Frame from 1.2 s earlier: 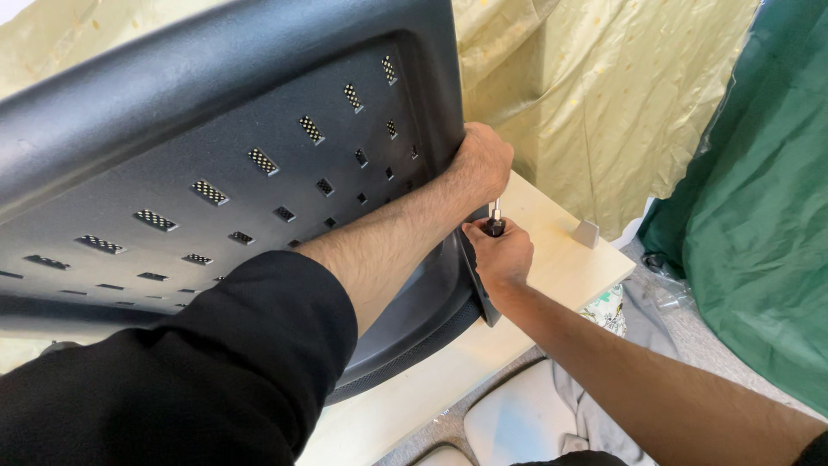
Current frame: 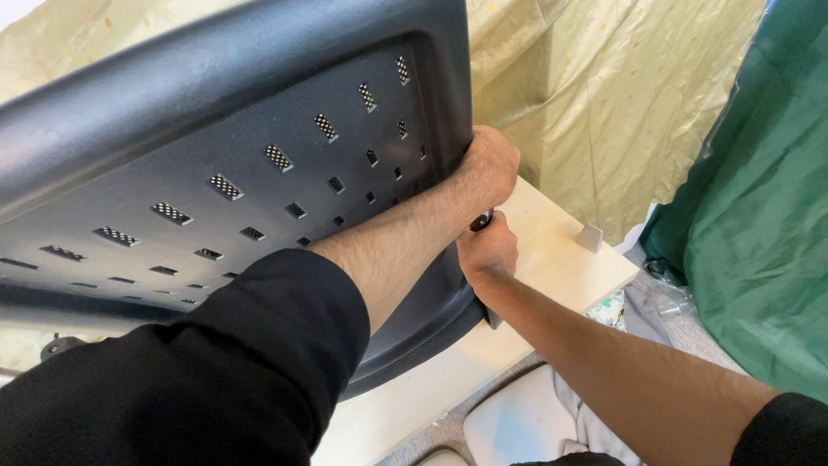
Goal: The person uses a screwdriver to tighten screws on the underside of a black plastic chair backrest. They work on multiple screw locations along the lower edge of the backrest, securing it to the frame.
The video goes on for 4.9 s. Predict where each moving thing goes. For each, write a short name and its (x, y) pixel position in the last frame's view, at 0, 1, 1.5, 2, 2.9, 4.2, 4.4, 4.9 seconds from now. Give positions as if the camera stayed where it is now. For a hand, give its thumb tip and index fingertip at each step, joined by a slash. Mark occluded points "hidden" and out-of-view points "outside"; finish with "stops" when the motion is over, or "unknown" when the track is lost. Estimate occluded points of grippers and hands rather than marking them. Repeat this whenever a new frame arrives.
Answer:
black-handled screwdriver: (481, 220) (511, 274) (528, 306) stops
left hand: (486, 189)/(487, 171) (510, 213)/(510, 211) (425, 331)/(429, 338) (472, 264)/(468, 265) (481, 244)/(485, 254) (485, 246)/(485, 252) (480, 246)/(485, 250) (475, 239)/(483, 246)
right hand: (456, 222)/(477, 228) (473, 253)/(476, 249) (510, 298)/(507, 299) (502, 297)/(502, 300) (514, 290)/(510, 311) (523, 290)/(518, 313) (520, 296)/(517, 310) (513, 300)/(517, 315)

